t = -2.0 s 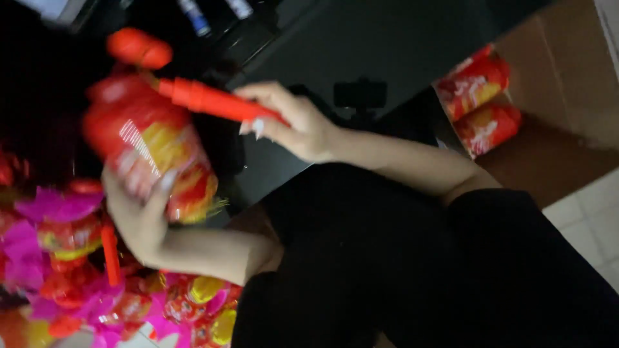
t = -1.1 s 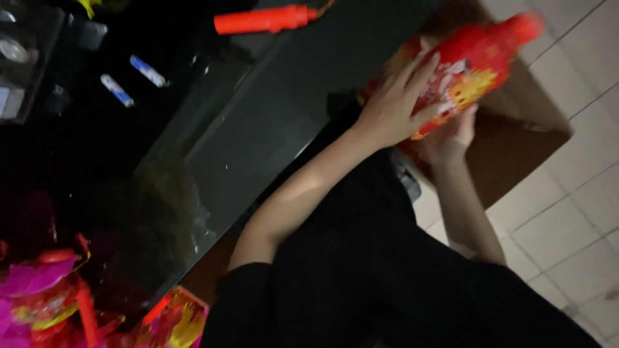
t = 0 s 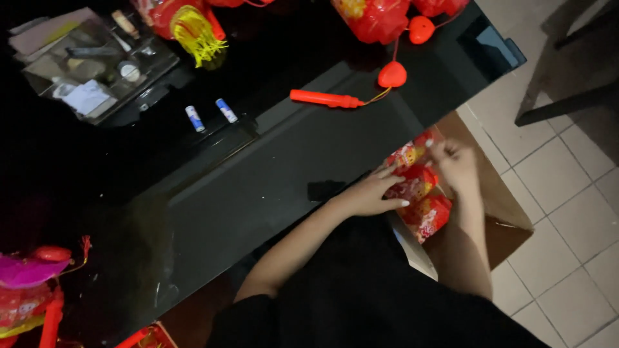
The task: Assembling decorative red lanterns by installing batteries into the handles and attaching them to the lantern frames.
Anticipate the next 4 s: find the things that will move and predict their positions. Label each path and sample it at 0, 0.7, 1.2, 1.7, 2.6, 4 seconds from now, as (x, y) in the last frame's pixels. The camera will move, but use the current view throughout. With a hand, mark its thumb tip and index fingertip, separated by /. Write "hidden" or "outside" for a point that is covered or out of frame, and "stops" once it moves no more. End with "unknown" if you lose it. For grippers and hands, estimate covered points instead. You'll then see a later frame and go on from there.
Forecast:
red cylindrical lantern with handle: (372, 14) outside (350, 11) (208, 167) (216, 198) (174, 189)
left hand: (405, 207)/(400, 178) (153, 152)/(139, 145) (165, 157)/(148, 149) (248, 245)/(137, 151) (259, 237)/(176, 179) (205, 227)/(75, 182)
right hand: (432, 146)/(428, 154) (388, 44)/(406, 32) (398, 2)/(405, 9) (212, 127)/(226, 130) (211, 192)/(207, 193) (189, 179)/(159, 136)

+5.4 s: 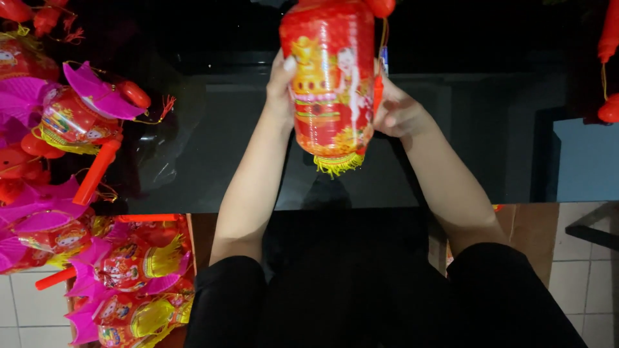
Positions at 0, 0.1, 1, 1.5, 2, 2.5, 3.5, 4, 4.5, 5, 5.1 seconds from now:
red cylindrical lantern with handle: (329, 79) (322, 75) (322, 74) (341, 74) (363, 71) (397, 48) (395, 52) (400, 54) (397, 55) (403, 55) (404, 55)
left hand: (299, 68)/(316, 43) (283, 60)/(310, 39) (283, 52)/(322, 42) (303, 60)/(320, 41) (313, 51)/(346, 37) (350, 95)/(343, 65) (338, 113)/(324, 109) (357, 114)/(352, 113) (382, 128)/(351, 107) (365, 133)/(351, 141) (359, 134)/(348, 140)
right hand: (375, 117)/(344, 61) (375, 124)/(343, 55) (418, 44)/(372, 33) (381, 85)/(354, 59) (397, 82)/(357, 61) (451, 53)/(392, 19) (449, 43)/(400, 21) (453, 46)/(403, 22) (452, 52)/(410, 18) (460, 52)/(415, 23) (461, 51)/(416, 21)

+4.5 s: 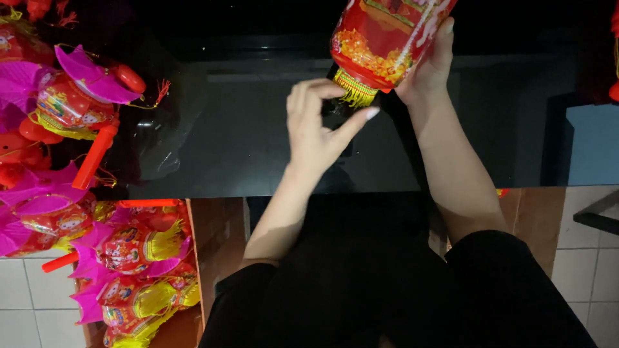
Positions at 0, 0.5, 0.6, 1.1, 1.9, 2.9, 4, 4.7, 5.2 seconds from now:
red cylindrical lantern with handle: (389, 37) (395, 37) (397, 37) (380, 43) (376, 43) (411, 38) (392, 52) (404, 46) (407, 44)
left hand: (374, 113)/(341, 92) (357, 119)/(343, 128) (351, 120)/(339, 126) (380, 109)/(315, 45) (354, 99)/(360, 87) (283, 81)/(299, 85) (337, 148)/(375, 130) (328, 161)/(372, 144) (287, 151)/(338, 142)
right hand: (446, 32)/outside (455, 33)/(409, 2) (457, 31)/(410, 0) (427, 47)/(398, 6) (418, 45)/(404, 5) (474, 29)/outside (445, 39)/(396, 16) (467, 32)/(417, 5) (473, 28)/(421, 2)

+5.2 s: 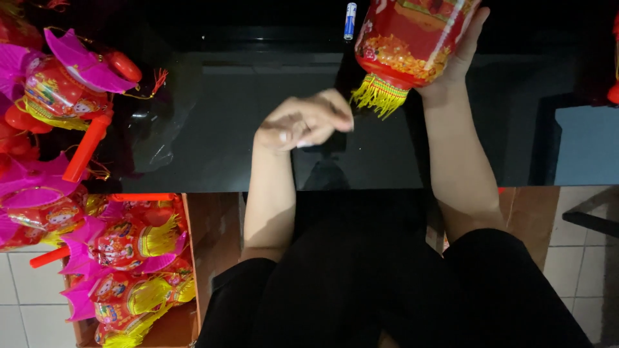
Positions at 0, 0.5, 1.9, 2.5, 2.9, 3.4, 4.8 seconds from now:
left hand: (291, 140)/(343, 132) (328, 124)/(359, 113) (328, 136)/(350, 141) (331, 115)/(346, 120) (341, 134)/(359, 129) (341, 131)/(361, 129) (345, 129)/(379, 110)
right hand: (482, 19)/outside (470, 24)/outside (488, 24)/outside (482, 23)/outside (472, 24)/outside stops

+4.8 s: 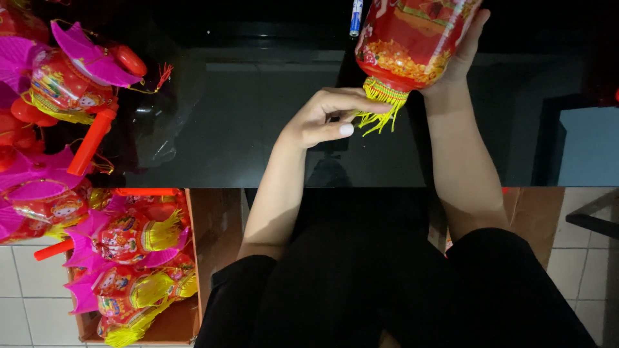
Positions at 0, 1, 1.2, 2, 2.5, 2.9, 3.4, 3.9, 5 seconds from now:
red cylindrical lantern with handle: (414, 37) (397, 31) (398, 31) (353, 21) (354, 72) (368, 75) (374, 56) (361, 66) (362, 65)
left hand: (350, 127)/(384, 107) (382, 101)/(347, 42) (371, 94)/(359, 57) (335, 50)/outside (324, 83)/(353, 50) (327, 92)/(359, 70) (329, 40)/outside (341, 72)/(364, 42) (338, 73)/(360, 40)
right hand: (481, 25)/outside (449, 44)/(411, 4) (449, 46)/(415, 1) (406, 55)/(392, 17) (420, 37)/(398, 7) (425, 41)/(394, 21) (443, 44)/(416, 25) (433, 40)/(410, 8) (433, 39)/(413, 9)

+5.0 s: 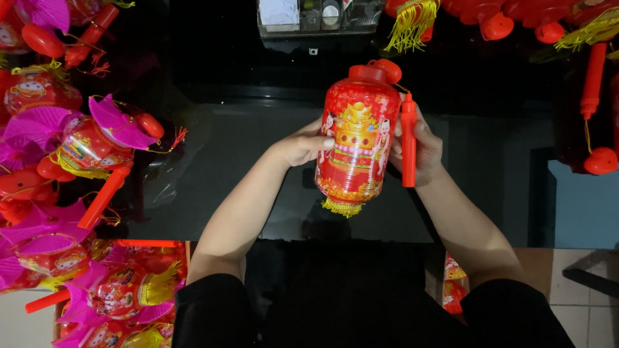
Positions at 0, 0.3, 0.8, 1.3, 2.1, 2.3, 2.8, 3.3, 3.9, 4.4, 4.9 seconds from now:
red cylindrical lantern with handle: (358, 137) (359, 138) (363, 128) (361, 118) (372, 115) (365, 119) (365, 136) (372, 134) (359, 133) (369, 119) (353, 135)
left hand: (337, 145)/(356, 116) (337, 145)/(353, 112) (323, 125)/(345, 96) (331, 135)/(339, 87) (333, 137)/(337, 78) (321, 127)/(343, 87) (331, 152)/(351, 109) (331, 141)/(353, 106) (337, 147)/(340, 100) (330, 119)/(338, 74) (326, 125)/(349, 111)
right hand: (419, 121)/(401, 95) (418, 120)/(399, 93) (414, 124)/(390, 92) (424, 121)/(415, 84) (447, 121)/(427, 84) (441, 128)/(421, 90) (442, 139)/(423, 104) (452, 120)/(427, 95) (443, 121)/(413, 100) (449, 119)/(423, 96) (440, 120)/(409, 101)

